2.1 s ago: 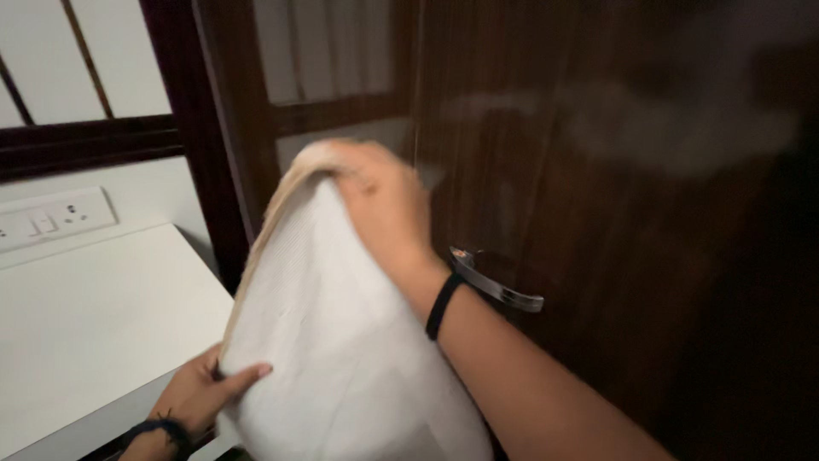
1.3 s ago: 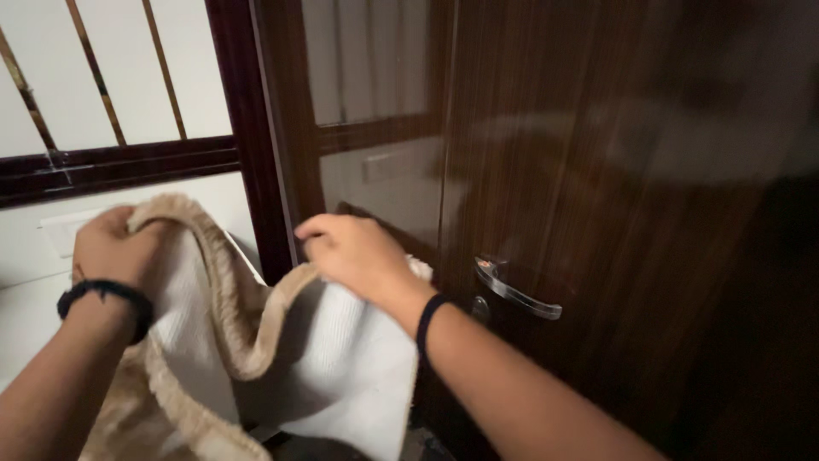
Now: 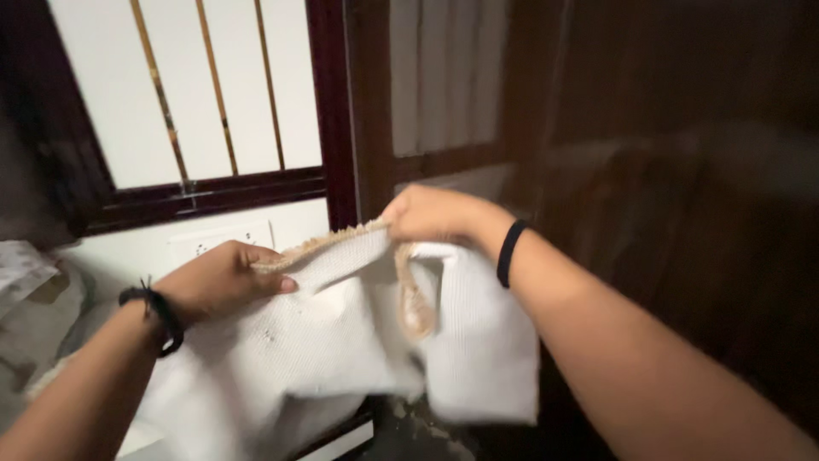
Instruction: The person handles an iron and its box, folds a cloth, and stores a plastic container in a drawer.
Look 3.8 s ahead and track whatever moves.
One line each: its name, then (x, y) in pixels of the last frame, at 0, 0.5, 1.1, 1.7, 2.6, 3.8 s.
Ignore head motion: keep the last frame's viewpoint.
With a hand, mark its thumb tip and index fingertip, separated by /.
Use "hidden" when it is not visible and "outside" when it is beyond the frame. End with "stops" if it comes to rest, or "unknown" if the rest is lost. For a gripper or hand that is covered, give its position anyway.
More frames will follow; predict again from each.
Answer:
brown and white furry cloth: (326, 333) (250, 220) (239, 196) (211, 186) (251, 294) (272, 321)
left hand: (295, 282)/(291, 282) (186, 103)/(194, 73) (168, 84)/(139, 72) (190, 144)/(205, 141) (285, 360)/(301, 337) (219, 351)/(209, 339)
right hand: (398, 232)/(382, 241) (336, 116)/(317, 107) (301, 88)/(284, 86) (309, 174)/(288, 161) (315, 322)/(300, 320) (261, 353)/(248, 330)

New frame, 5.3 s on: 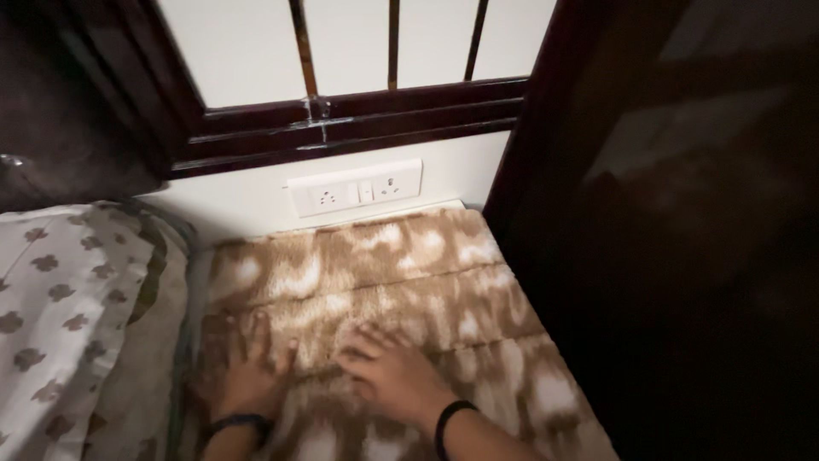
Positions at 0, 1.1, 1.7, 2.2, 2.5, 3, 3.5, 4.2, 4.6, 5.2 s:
brown and white furry cloth: (377, 327) (380, 344) (375, 326) (372, 311) (366, 313) (366, 292) (374, 310) (383, 349) (376, 361) (387, 365)
left hand: (296, 347)/(260, 312) (220, 341)/(211, 336) (311, 312)/(276, 279) (309, 301)/(277, 274) (303, 291)/(271, 268) (298, 280)/(267, 254) (296, 294)/(271, 272) (379, 394)/(361, 350) (381, 399)/(363, 355) (314, 416)/(282, 380)
right hand: (349, 390)/(338, 356) (380, 351)/(382, 316) (425, 300)/(432, 265) (419, 282)/(424, 251) (418, 282)/(423, 252) (417, 278)/(423, 247) (424, 293)/(427, 263) (456, 412)/(447, 367) (458, 425)/(452, 375) (419, 453)/(410, 387)

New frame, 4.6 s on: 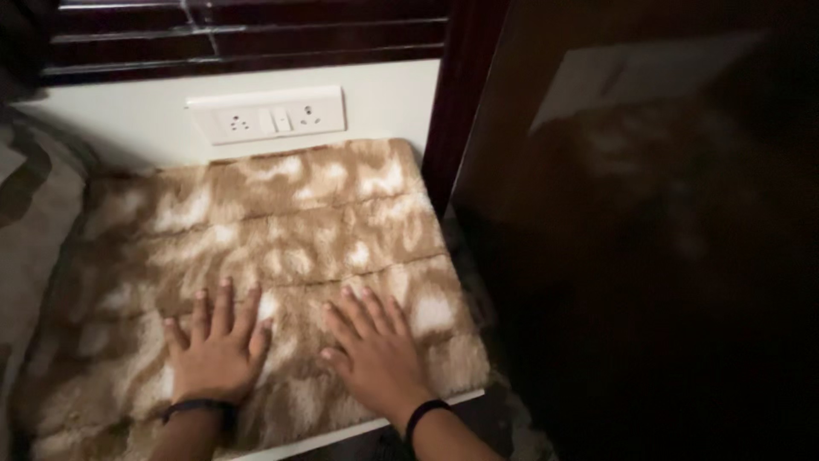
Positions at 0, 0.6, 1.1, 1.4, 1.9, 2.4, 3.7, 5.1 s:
brown and white furry cloth: (256, 288) (273, 294) (286, 287) (274, 292) (272, 292) (260, 294) (260, 267) (295, 246)
left hand: (267, 326)/(253, 285) (203, 340)/(175, 306) (104, 368)/(78, 335) (93, 360)/(57, 362) (83, 376)/(58, 375) (245, 334)/(218, 294) (296, 287)/(276, 250) (355, 249)/(340, 214)
right hand: (326, 350)/(332, 305) (274, 371)/(275, 311) (275, 427)/(261, 383) (282, 406)/(276, 385) (256, 446)/(283, 421) (320, 352)/(327, 312) (319, 294)/(319, 260) (434, 304)/(444, 294)

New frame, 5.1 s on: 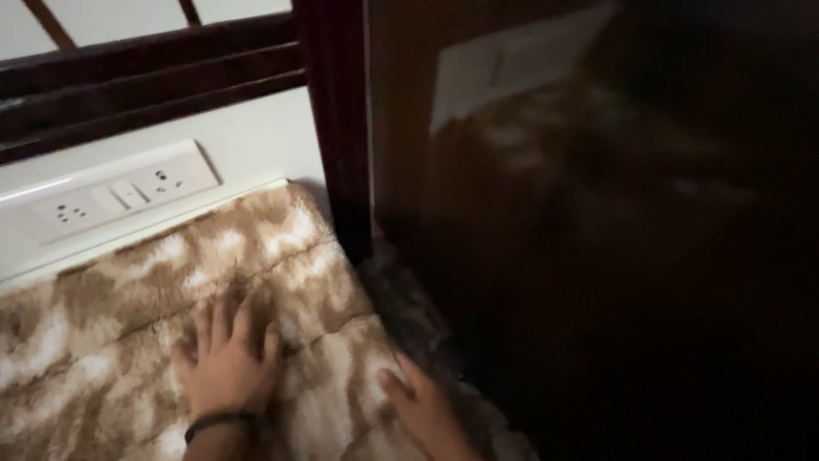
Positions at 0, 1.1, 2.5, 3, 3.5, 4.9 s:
brown and white furry cloth: (192, 359) (159, 366) (160, 360) (149, 350) (152, 353) (150, 449)
left hand: (273, 333)/(243, 296) (175, 411)/(130, 364) (99, 371)/(59, 337) (67, 338)/(16, 315) (64, 341)/(12, 317) outside
right hand: (381, 367)/(391, 346) (304, 362)/(304, 322) (118, 395)/(122, 350) (105, 353)/(107, 328) (95, 347)/(106, 303) outside

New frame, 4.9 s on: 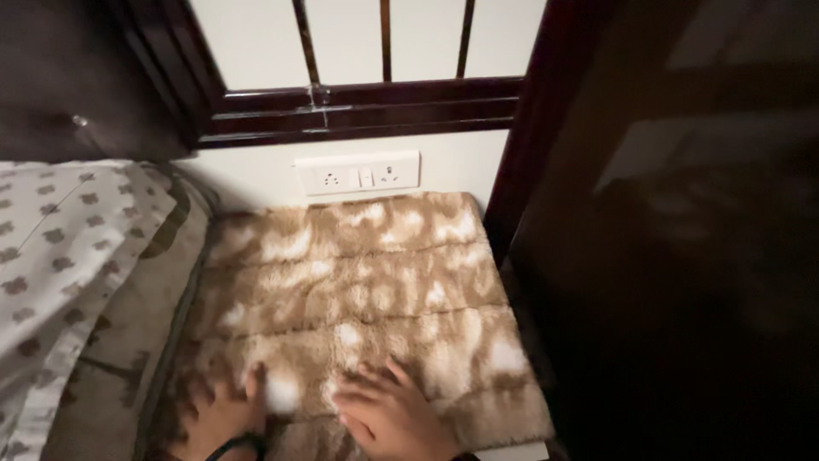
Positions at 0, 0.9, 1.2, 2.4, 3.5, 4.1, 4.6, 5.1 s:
small white box with red logo: hidden outside outside outside outside (233, 288) (263, 311) (205, 350)
left hand: (260, 362)/(217, 358) (251, 407)/(198, 397) (258, 414)/(203, 396) outside outside (214, 304)/(237, 292) (229, 338)/(230, 328) (181, 389)/(151, 368)
right hand: (346, 415)/(338, 395) outside/(255, 412) outside/(256, 422) outside outside (267, 282)/(278, 301) (284, 324)/(304, 333) (237, 390)/(248, 387)

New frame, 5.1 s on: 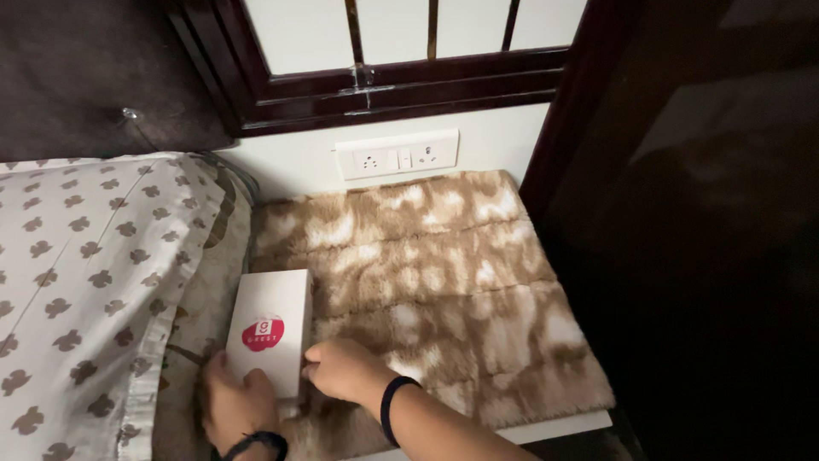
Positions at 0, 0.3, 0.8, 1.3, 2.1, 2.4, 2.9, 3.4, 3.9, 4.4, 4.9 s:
small white box with red logo: (269, 333) (266, 333) (266, 322) (223, 356) stops
left hand: (251, 371)/(219, 352) (314, 363)/(274, 329) (276, 341)/(261, 321) (56, 364)/(26, 311) outside outside outside outside outside outside outside
right hand: (305, 369)/(313, 367) (312, 351)/(298, 323) (275, 333)/(274, 331) (6, 320)/outside outside outside outside outside outside outside outside

